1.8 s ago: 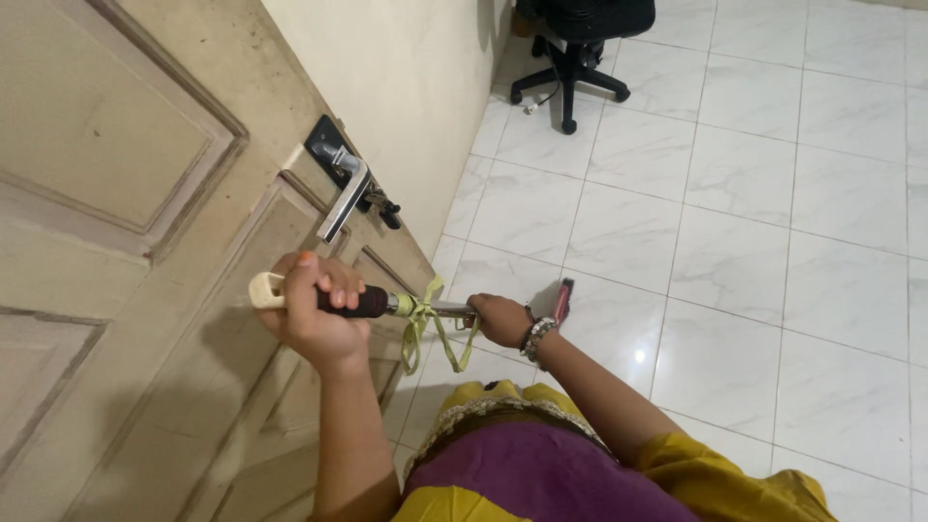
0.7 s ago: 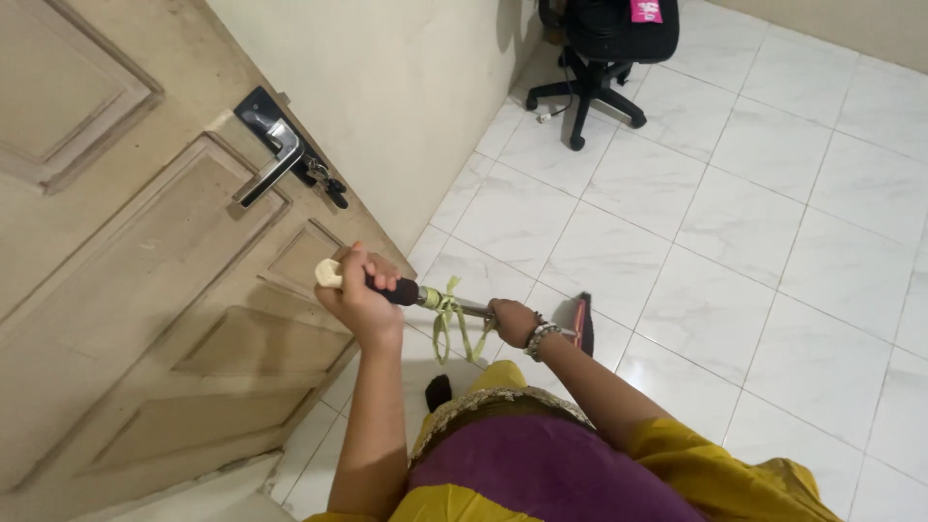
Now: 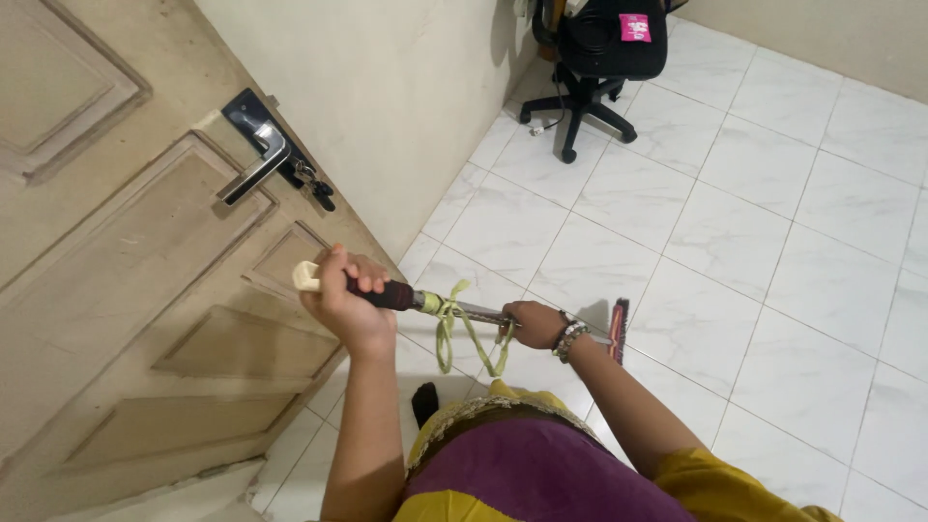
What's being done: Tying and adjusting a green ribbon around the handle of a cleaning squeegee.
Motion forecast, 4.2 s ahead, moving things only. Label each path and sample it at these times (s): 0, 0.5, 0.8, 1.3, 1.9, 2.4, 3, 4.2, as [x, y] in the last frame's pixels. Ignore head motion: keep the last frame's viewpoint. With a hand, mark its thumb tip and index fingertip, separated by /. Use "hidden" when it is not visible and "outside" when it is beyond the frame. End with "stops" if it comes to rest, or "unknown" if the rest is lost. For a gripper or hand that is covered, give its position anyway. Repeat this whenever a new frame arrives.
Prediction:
long-handled squeegee broom with green ribbon: [487, 315] [525, 322] [462, 324] [493, 325] [469, 322] [419, 301] [466, 272] [478, 229]
left hand: [342, 252]/[345, 274] [438, 261]/[440, 288] [345, 277]/[346, 293] [348, 274]/[352, 295] [353, 272]/[352, 289] [222, 261]/[238, 284] [359, 237]/[365, 254] [399, 203]/[407, 220]
right hand: [504, 331]/[507, 324] [535, 336]/[533, 329] [474, 334]/[468, 322] [510, 333]/[511, 330] [483, 332]/[485, 321] [451, 308]/[443, 305] [486, 288]/[488, 277] [498, 244]/[495, 235]

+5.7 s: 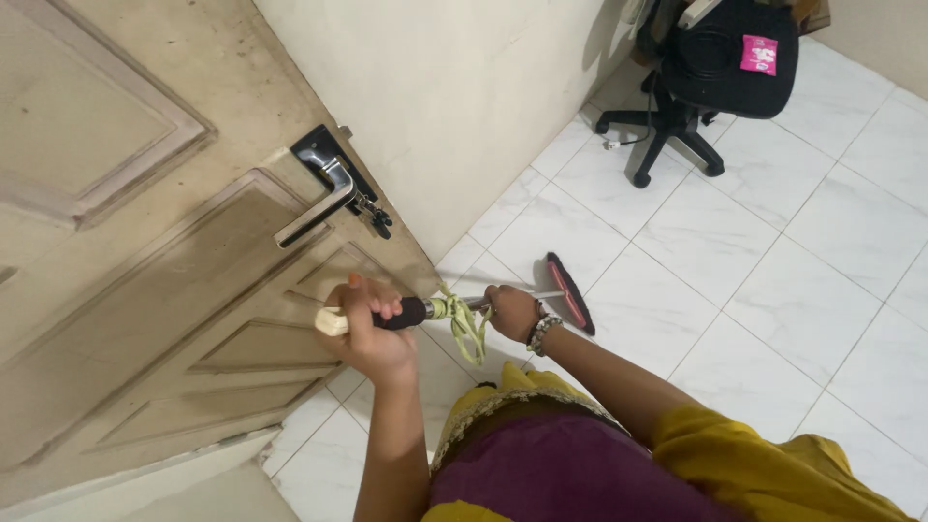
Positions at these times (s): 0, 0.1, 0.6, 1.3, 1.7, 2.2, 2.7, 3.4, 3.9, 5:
long-handled squeegee broom with green ribbon: [476, 303] [468, 306] [492, 261] [437, 304] [477, 245] [458, 263] [399, 316] [408, 355] [406, 371] [434, 358]
left hand: [356, 282]/[368, 311] [336, 289]/[348, 318] [417, 289]/[432, 307] [289, 319]/[306, 342] [379, 275]/[390, 289] [364, 300]/[383, 316] [222, 369]/[254, 383] [255, 370]/[272, 392] [201, 389]/[232, 407] [292, 328]/[300, 358]
right hand: [490, 310]/[491, 303] [489, 315]/[487, 301] [505, 259]/[500, 247] [458, 305]/[458, 296] [498, 246]/[492, 235] [476, 268]/[472, 261] [430, 316]/[421, 304] [437, 349]/[442, 344] [433, 363]/[444, 350] [458, 348]/[459, 339]

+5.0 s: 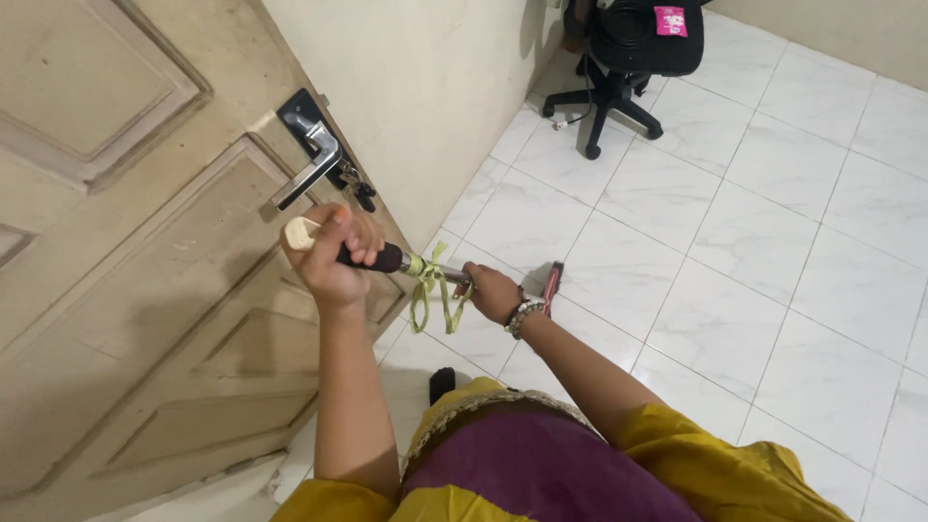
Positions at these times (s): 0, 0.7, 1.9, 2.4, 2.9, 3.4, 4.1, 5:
long-handled squeegee broom with green ribbon: [452, 276] [435, 304] [431, 321] [404, 294] [362, 313] [391, 289] [400, 297] [385, 261]
left hand: [338, 211]/[344, 248] [341, 197]/[335, 232] [360, 209]/[346, 242] [292, 224]/[284, 256] [158, 205]/[166, 253] [263, 233]/[261, 259] [244, 197]/[245, 228] [228, 191]/[228, 230]
right hand: [466, 288]/[465, 279] [466, 326]/[463, 317] [450, 342]/[449, 333] [428, 305]/[435, 295] [392, 326]/[401, 316] [416, 299]/[418, 286] [434, 317]/[434, 307] [410, 273]/[411, 264]

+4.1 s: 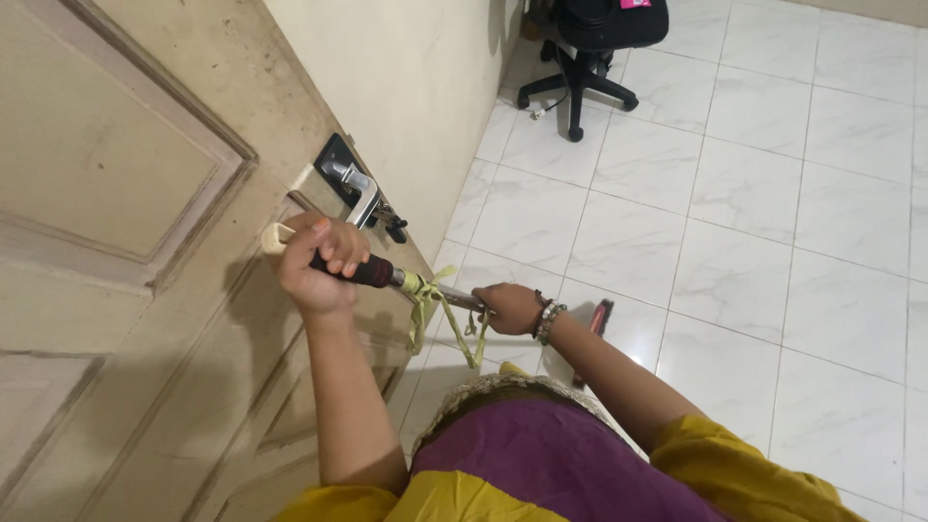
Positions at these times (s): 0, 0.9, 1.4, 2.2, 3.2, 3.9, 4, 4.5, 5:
long-handled squeegee broom with green ribbon: [461, 299] [446, 264] [531, 265] [464, 254] [474, 229] [499, 210] [507, 217] [479, 251] [452, 253]
left hand: [314, 224]/[317, 256] [317, 216]/[321, 255] [425, 194]/[426, 219] [333, 171]/[336, 205] [379, 151]/[390, 185] [389, 141]/[396, 176] [409, 139]/[413, 171] [387, 156]/[387, 187] [343, 166]/[348, 204]
right hand: [484, 315]/[481, 306] [454, 276]/[453, 267] [539, 283]/[538, 272] [477, 274]/[474, 270] [486, 248]/[485, 242] [519, 234]/[515, 226] [523, 240]/[525, 233] [493, 275]/[494, 268] [466, 273]/[460, 269]

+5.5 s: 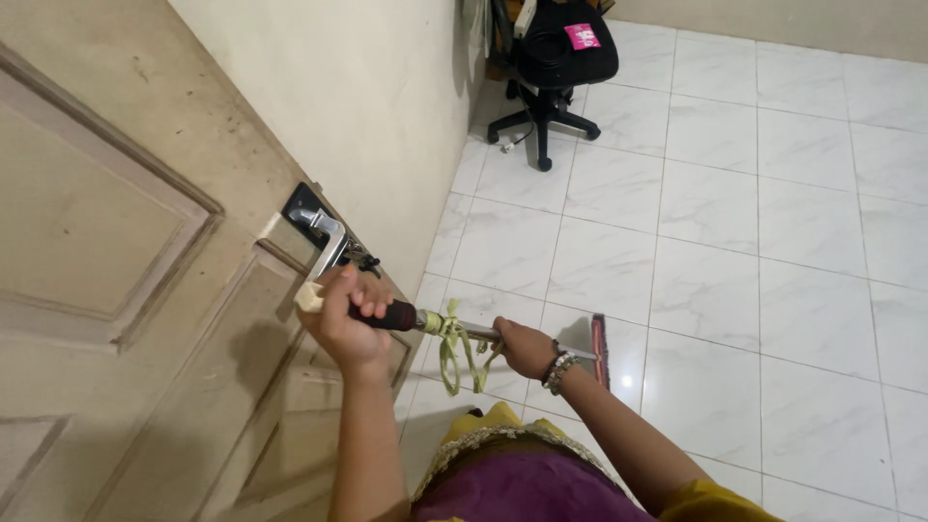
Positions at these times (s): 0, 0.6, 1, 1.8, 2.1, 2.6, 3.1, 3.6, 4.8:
long-handled squeegee broom with green ribbon: [480, 332] [516, 337] [438, 326] [455, 279] [412, 298] [387, 315] [439, 344] [452, 385] [399, 410]
left hand: [345, 271]/[350, 297] [436, 274]/[435, 305] [326, 278]/[333, 308] [365, 259]/[376, 284] [289, 268]/[298, 292] [216, 271]/[228, 300] [315, 255]/[314, 285] [339, 295]/[337, 327] [265, 340]/[271, 369]
right hand: [496, 346]/[499, 335] [525, 348]/[525, 343] [452, 334]/[451, 325] [476, 285]/[471, 279] [433, 308]/[430, 300] [416, 320]/[410, 314] [460, 354]/[458, 349] [466, 390]/[466, 379] [415, 401]/[420, 386]

